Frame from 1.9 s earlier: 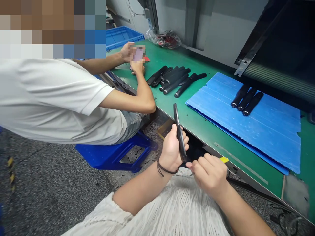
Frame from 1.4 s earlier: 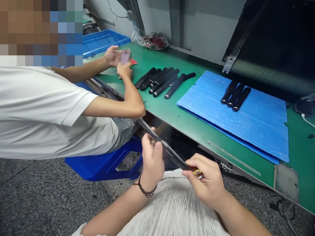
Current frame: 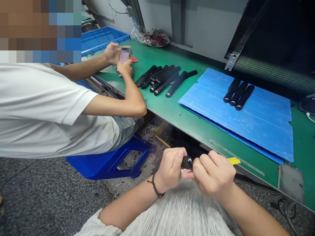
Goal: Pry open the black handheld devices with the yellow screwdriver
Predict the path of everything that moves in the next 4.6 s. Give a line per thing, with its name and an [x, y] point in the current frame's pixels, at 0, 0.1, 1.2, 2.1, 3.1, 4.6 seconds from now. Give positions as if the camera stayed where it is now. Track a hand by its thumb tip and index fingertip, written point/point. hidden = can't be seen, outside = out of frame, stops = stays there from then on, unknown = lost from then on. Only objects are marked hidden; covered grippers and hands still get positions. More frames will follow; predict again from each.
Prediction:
yellow-handled tool: [224, 162] [223, 159] [224, 154] [214, 165] [214, 162] [305, 118]
black handheld device shell: [184, 162] [188, 162] [187, 169] [185, 156] [173, 123] [178, 86]
left hand: [180, 150]/[182, 166] [185, 154]/[187, 168] [188, 143]/[188, 159] [181, 126]/[186, 144] [164, 95]/[171, 109] [257, 117]/[268, 122]
right hand: [184, 174]/[197, 171] [189, 168]/[200, 171] [185, 166]/[201, 161] [180, 180]/[194, 174] [201, 161]/[199, 152] [278, 114]/[283, 100]

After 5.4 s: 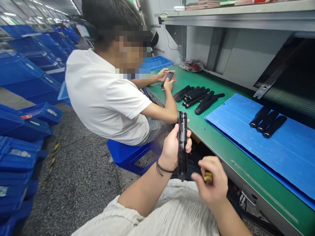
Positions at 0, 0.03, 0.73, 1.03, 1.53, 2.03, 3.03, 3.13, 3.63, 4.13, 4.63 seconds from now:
yellow-handled tool: [208, 177] [204, 183] [216, 165] [236, 160] [278, 149] [263, 165] [239, 171] [237, 172] [230, 180] [208, 169] [219, 177]
black handheld device shell: [182, 145] [183, 145] [190, 146] [201, 158] [210, 169] [212, 168] [208, 156] [208, 156] [202, 149] [188, 147] [182, 148]
left hand: [178, 124]/[189, 120] [178, 124]/[188, 120] [190, 129]/[198, 126] [208, 147]/[211, 135] [216, 159]/[222, 147] [217, 153]/[220, 145] [212, 139]/[215, 133] [212, 139]/[214, 133] [204, 133]/[206, 129] [188, 133]/[190, 133] [182, 135]/[182, 135]
right hand: [194, 171]/[197, 162] [190, 176]/[194, 168] [208, 162]/[211, 148] [229, 148]/[230, 148] [226, 154]/[247, 154] [219, 160]/[233, 163] [204, 170]/[216, 172] [203, 171]/[215, 173] [190, 184]/[207, 185] [202, 173]/[204, 166] [201, 169]/[202, 168]

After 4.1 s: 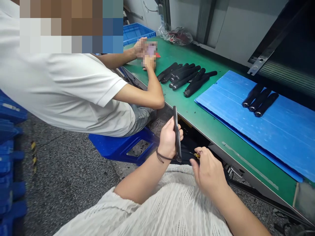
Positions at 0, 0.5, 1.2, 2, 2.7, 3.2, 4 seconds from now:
yellow-handled tool: [198, 155] [210, 160] [204, 174] [222, 162] [221, 164] [221, 165] [219, 168]
black handheld device shell: [177, 134] [170, 136] [183, 157] [185, 159] [183, 159] [185, 154] [200, 164]
left hand: [176, 118]/[178, 118] [169, 121]/[169, 121] [188, 154]/[188, 158] [190, 151]/[186, 161] [188, 154]/[186, 162] [190, 162]/[188, 163] [200, 168]/[191, 166]
right hand: [193, 159]/[194, 152] [192, 154]/[194, 153] [188, 173]/[194, 171] [183, 177]/[203, 174] [193, 183]/[197, 178] [188, 187]/[205, 184] [202, 178]/[216, 168]

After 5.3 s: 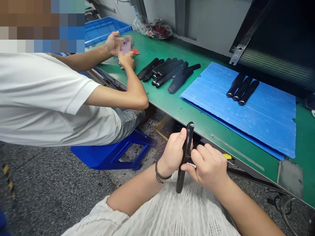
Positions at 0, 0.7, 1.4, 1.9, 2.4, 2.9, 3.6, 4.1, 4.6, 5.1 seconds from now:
yellow-handled tool: [217, 157] [211, 164] [205, 167] [200, 170] [193, 167] [213, 161] [223, 159] [228, 151] [229, 150] [206, 149]
black handheld device shell: [185, 157] [180, 141] [166, 136] [179, 143] [173, 152] [177, 150] [185, 153] [188, 153] [190, 148] [190, 145]
left hand: [186, 125]/[187, 147] [176, 107]/[180, 128] [153, 112]/[160, 123] [164, 126]/[159, 121] [178, 151]/[176, 157] [183, 152]/[179, 157] [187, 140]/[180, 156] [189, 140]/[181, 154] [192, 137]/[185, 152] [188, 134]/[183, 149]
right hand: [182, 168]/[196, 163] [172, 184]/[191, 174] [197, 161]/[186, 150] [188, 162]/[190, 164] [191, 174]/[192, 169] [182, 179]/[201, 173] [184, 168]/[203, 171] [187, 165]/[205, 157] [188, 153]/[205, 153] [200, 146]/[203, 151]

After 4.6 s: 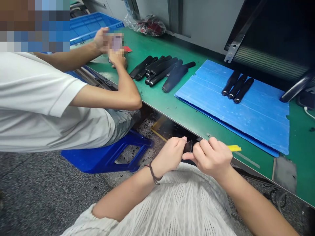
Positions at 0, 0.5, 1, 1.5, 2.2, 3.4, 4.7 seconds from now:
yellow-handled tool: [224, 149] [201, 149] [236, 138] outside [266, 140] [209, 151] [183, 148]
black handheld device shell: [185, 148] [185, 146] [181, 127] [173, 76] [174, 83] stops
black handheld device shell: [297, 87] [297, 87] [297, 87] [306, 81] [247, 130] [184, 147] [157, 124]
left hand: [187, 137]/[181, 153] [183, 134]/[178, 150] [184, 122]/[178, 131] [183, 82]/[183, 76] [229, 115]/[231, 108] [183, 132]/[189, 149] [157, 127]/[172, 134]
right hand: [183, 153]/[201, 154] [195, 146]/[198, 151] [226, 137]/[224, 131] [286, 89]/[305, 88] [259, 138]/[246, 132] [196, 134]/[194, 138] [168, 142]/[167, 148]

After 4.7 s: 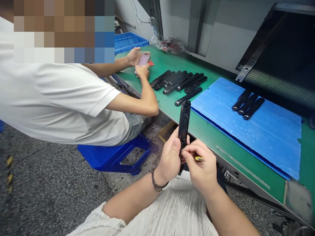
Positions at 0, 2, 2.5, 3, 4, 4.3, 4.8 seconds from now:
yellow-handled tool: [198, 158] [250, 146] [229, 154] [221, 159] [192, 159] [195, 172] [201, 174]
black handheld device shell: [183, 134] hidden [202, 149] [185, 145] [166, 140] [182, 150] [187, 168]
right hand: [184, 151]/[183, 155] [204, 149]/[222, 149] [189, 162]/[205, 158] [183, 172]/[199, 165] [191, 165]/[188, 145] [182, 170]/[186, 172] [194, 188]/[197, 177]

